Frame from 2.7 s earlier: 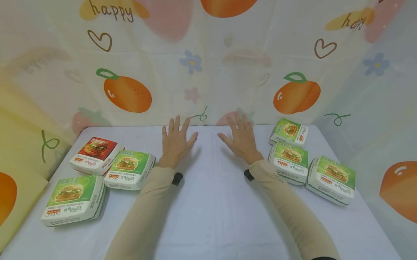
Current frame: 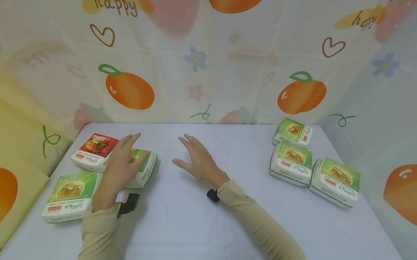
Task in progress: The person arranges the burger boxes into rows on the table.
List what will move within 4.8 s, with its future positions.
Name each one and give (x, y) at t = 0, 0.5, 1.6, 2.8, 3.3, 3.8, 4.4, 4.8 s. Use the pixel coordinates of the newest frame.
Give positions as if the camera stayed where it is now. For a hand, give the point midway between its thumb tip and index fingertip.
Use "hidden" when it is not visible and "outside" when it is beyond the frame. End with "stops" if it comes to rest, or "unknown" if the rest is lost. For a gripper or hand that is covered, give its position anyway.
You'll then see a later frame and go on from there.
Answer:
green and white burger box: (137, 167) (137, 167) (133, 167) (142, 163) (150, 159) (155, 155) (160, 147) (162, 141)
left hand: (142, 143) (135, 148) (132, 160) (137, 161) (141, 157) (144, 157) (149, 151) (150, 146)
right hand: (173, 148) (163, 154) (145, 169) (153, 164) (160, 161) (165, 157) (171, 150) (173, 146)

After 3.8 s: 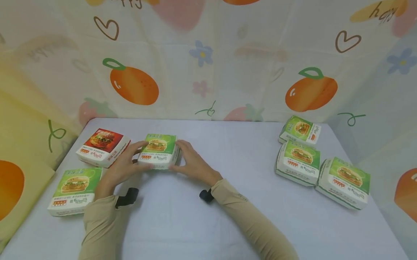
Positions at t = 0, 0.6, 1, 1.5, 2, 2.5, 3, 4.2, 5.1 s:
green and white burger box: (159, 152) (164, 143) (166, 138) (167, 134) (167, 130) stops
left hand: (148, 154) (153, 147) (155, 142) (155, 137) (156, 133) (156, 132) (154, 134) (147, 139) (131, 150)
right hand: (170, 154) (175, 147) (177, 142) (177, 137) (177, 134) (177, 133) (176, 134) (171, 139) (158, 150)

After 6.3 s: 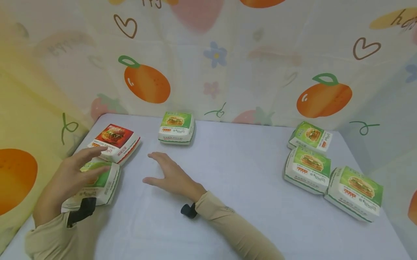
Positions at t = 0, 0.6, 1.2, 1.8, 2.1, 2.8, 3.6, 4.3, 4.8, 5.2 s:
green and white burger box: (92, 184) (92, 184) (90, 183) (101, 187) (106, 188) (122, 187) (143, 182) (156, 177) (164, 176) (172, 175)
left hand: (104, 158) (93, 160) (89, 166) (97, 175) (99, 176) (117, 176) (138, 171) (147, 167) (154, 166) (162, 165)
right hand: (142, 166) (123, 178) (114, 185) (114, 186) (118, 186) (134, 184) (155, 180) (168, 176) (175, 175) (183, 173)

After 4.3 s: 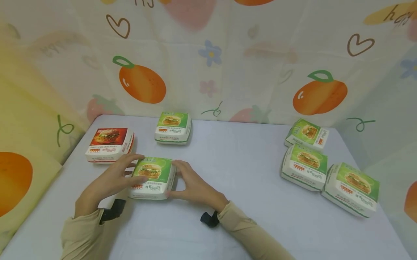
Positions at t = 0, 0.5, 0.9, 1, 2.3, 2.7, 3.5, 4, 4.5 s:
green and white burger box: (152, 178) (160, 176) (168, 175) (170, 173) (202, 164) (211, 159) (216, 144) (217, 139) (217, 134)
left hand: (143, 168) (150, 166) (158, 166) (160, 165) (189, 167) (198, 161) (203, 146) (202, 140) (202, 138)
right hand: (165, 177) (172, 175) (180, 173) (182, 172) (213, 162) (222, 157) (227, 147) (227, 143) (227, 141)

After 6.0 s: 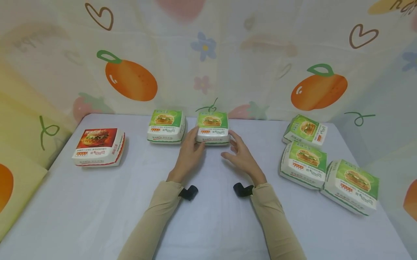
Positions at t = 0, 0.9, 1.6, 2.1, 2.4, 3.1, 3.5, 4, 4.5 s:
left hand: (198, 134) (197, 134) (197, 135) (197, 135) (197, 134) (187, 131) (172, 130) (154, 131) (131, 132)
right hand: (221, 141) (220, 142) (220, 142) (221, 141) (224, 139) (206, 140) (186, 143) (167, 146) (154, 149)

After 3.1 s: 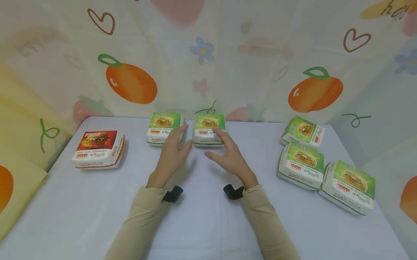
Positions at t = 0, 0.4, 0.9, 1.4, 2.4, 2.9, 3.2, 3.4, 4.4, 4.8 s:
red and white burger box: (99, 149) (99, 149) (99, 149) (99, 149) (99, 149) (99, 149) (100, 149) (102, 149) (114, 155) (121, 158)
left hand: (186, 133) (171, 132) (154, 132) (131, 134) (90, 137) (81, 140) (82, 142) (85, 144) (100, 152) (107, 156)
right hand: (205, 141) (185, 144) (167, 147) (153, 151) (131, 154) (120, 155) (115, 156) (115, 158) (126, 159) (133, 161)

